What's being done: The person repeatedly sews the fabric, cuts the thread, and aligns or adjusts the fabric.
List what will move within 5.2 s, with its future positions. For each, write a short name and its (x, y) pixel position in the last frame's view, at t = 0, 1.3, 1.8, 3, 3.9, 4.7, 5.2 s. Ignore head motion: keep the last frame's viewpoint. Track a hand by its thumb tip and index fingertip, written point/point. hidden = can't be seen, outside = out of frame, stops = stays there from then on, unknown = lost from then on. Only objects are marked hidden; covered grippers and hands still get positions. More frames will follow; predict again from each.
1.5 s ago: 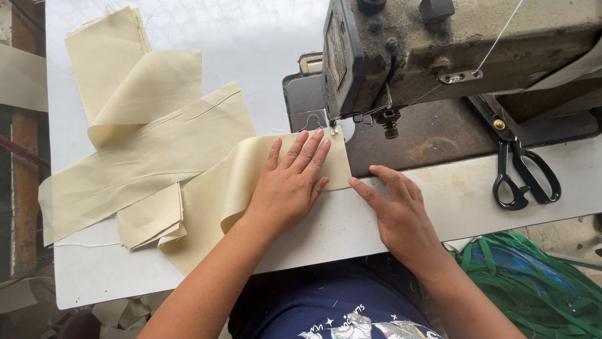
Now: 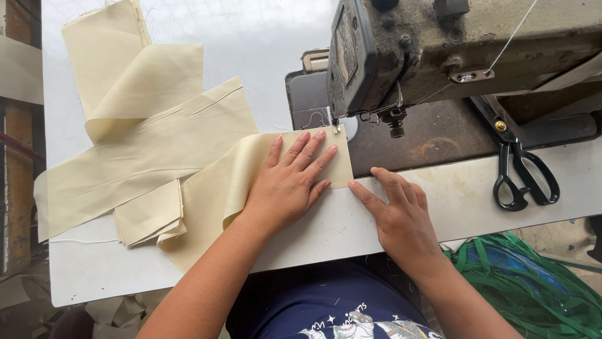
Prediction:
smooth cream fabric strip: (235, 181) (235, 180) (235, 180) (235, 176) (235, 169) (233, 150) (228, 137)
right hand: (381, 205)/(352, 186) (348, 216)/(348, 180) (349, 215)/(350, 179) (347, 209)/(349, 181) (345, 203)/(347, 174) (343, 195)/(347, 160) (360, 196)/(365, 161)

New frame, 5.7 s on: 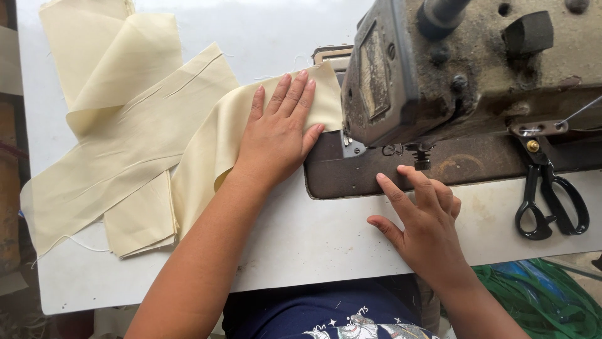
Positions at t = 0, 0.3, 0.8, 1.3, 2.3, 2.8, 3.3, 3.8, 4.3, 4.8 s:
smooth cream fabric strip: (221, 132) (221, 131) (216, 145) (214, 159) (215, 157) (218, 155) (219, 155) (243, 179) (266, 189) (206, 164)
creased cream fabric strip: (134, 146) (134, 146) (134, 146) (134, 146) (134, 146) (134, 146) (134, 146) (134, 146) (126, 150) outside
left hand: (321, 128)/(311, 83) (205, 151)/(190, 111) (182, 270)/(178, 266) (242, 244)/(240, 232) (245, 259)/(239, 253) (242, 257)/(245, 251) (242, 250)/(247, 255) (177, 201)/(180, 196) (155, 63)/(154, 66) outside
right hand: (371, 220)/(380, 182) (365, 232)/(376, 194) (223, 235)/(224, 231) (257, 229)/(256, 245) (253, 236)/(252, 240) (254, 236)/(256, 240) (250, 248)/(253, 245) (318, 207)/(312, 206) (359, 204)/(335, 183) (250, 148)/(247, 151)

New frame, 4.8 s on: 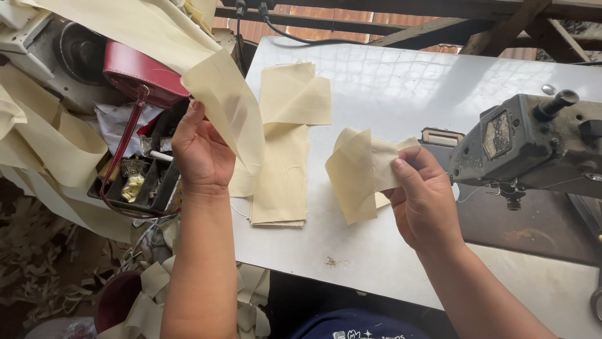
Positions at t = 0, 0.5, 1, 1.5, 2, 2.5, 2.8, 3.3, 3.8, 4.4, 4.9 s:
smooth cream fabric strip: (356, 169) (383, 154) (382, 187) (383, 179) (419, 179) (406, 167) (405, 171) (397, 162) (397, 167) (391, 167) (389, 166)
creased cream fabric strip: (235, 127) (258, 195) (259, 213) (283, 215) (316, 234) (386, 208) (371, 202) (348, 199) (338, 196) (344, 201) (343, 199)
left hand: (198, 98)/(205, 91) (359, 212)/(358, 214) (346, 228)/(347, 228) (368, 216)/(367, 217) (406, 226)/(404, 226) (399, 247)/(426, 210) (376, 218)/(386, 217) (427, 222)/(437, 202) (408, 212)/(421, 196) (407, 244)/(437, 217) (406, 237)/(437, 226)
right hand: (400, 161)/(396, 163) (408, 174)/(405, 177) (412, 175)/(407, 179) (413, 179)/(411, 169) (437, 230)/(423, 228) (481, 213)/(474, 197) (449, 247)/(452, 259) (449, 253)/(462, 275) (442, 244)/(450, 249) (442, 258)/(448, 254) (414, 291)/(422, 257)

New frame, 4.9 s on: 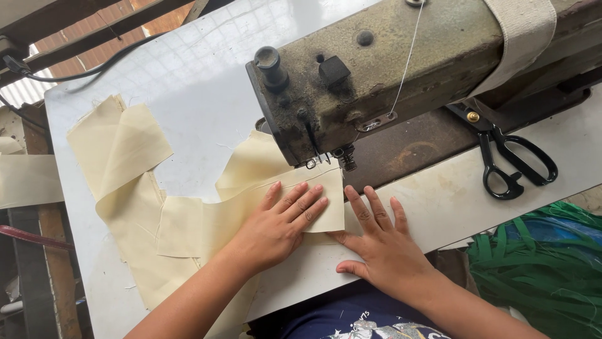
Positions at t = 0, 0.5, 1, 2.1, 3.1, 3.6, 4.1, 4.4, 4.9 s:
left hand: (305, 226)/(325, 198) (310, 233)/(334, 210) (320, 255)/(335, 212) (312, 245)/(320, 205) (319, 214)/(311, 176) stops
right hand: (339, 271)/(331, 234) (345, 265)/(349, 239) (376, 227)/(361, 214) (324, 210)/(322, 171) (323, 211)/(320, 171) (331, 238)/(326, 194) (344, 266)/(335, 223) stops

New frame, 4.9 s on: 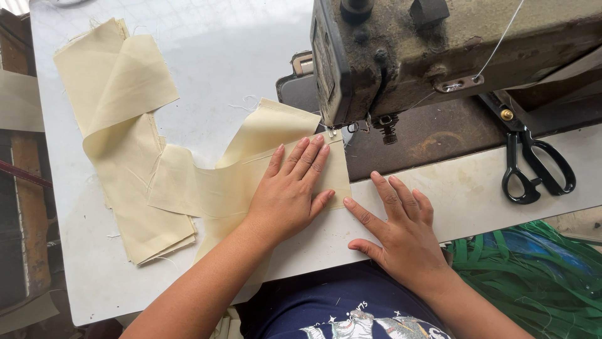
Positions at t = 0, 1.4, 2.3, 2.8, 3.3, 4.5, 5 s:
smooth cream fabric strip: (259, 134) (254, 121) (248, 86) (240, 63) (217, 47) (236, 84) (235, 138)
creased cream fabric strip: (239, 186) (234, 176) (224, 148) (217, 122) (203, 109) (202, 141) (197, 134)
left hand: (331, 192)/(326, 147) (328, 179)/(322, 133) (321, 139)/(312, 95) (312, 112)/(299, 71) (254, 67)/(275, 34) (316, 134)/(317, 133) (327, 145)/(325, 141)
right hand: (349, 244)/(347, 203) (344, 225)/(345, 189) (338, 191)/(342, 154) (352, 200)/(352, 162) (531, 181)/(542, 156) unknown

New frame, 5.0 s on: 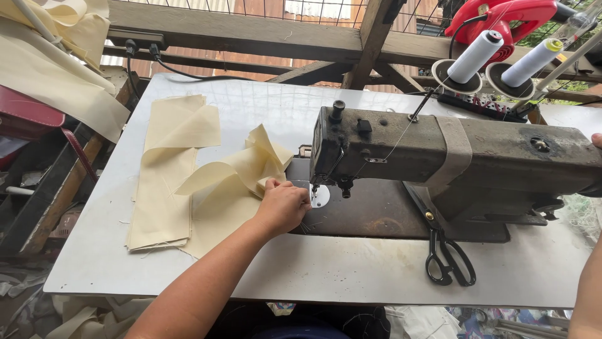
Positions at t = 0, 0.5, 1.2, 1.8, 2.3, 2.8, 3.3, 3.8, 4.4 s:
smooth cream fabric strip: (245, 184) (239, 191) (237, 212) (217, 218) (218, 229) (210, 231) (204, 237) (207, 234) (203, 236)
creased cream fabric strip: (221, 172) (216, 170) (233, 178) (221, 182) (232, 178) (219, 175) (213, 180) stops
black tailor's scissors: (436, 230) (436, 230) (436, 230) (438, 231) (379, 312) (334, 292) (316, 247) (319, 237) (285, 232)
black sewing machine handwheel: hidden outside outside (594, 185) hidden hidden hidden hidden hidden
left hand: (308, 208)/(307, 206) (306, 207)/(302, 213) (300, 233)/(297, 244) (276, 236)/(273, 244) (286, 241)/(286, 247) (278, 247)/(275, 253) (261, 273)/(261, 285) (258, 274)/(259, 286) (263, 279)/(255, 290)

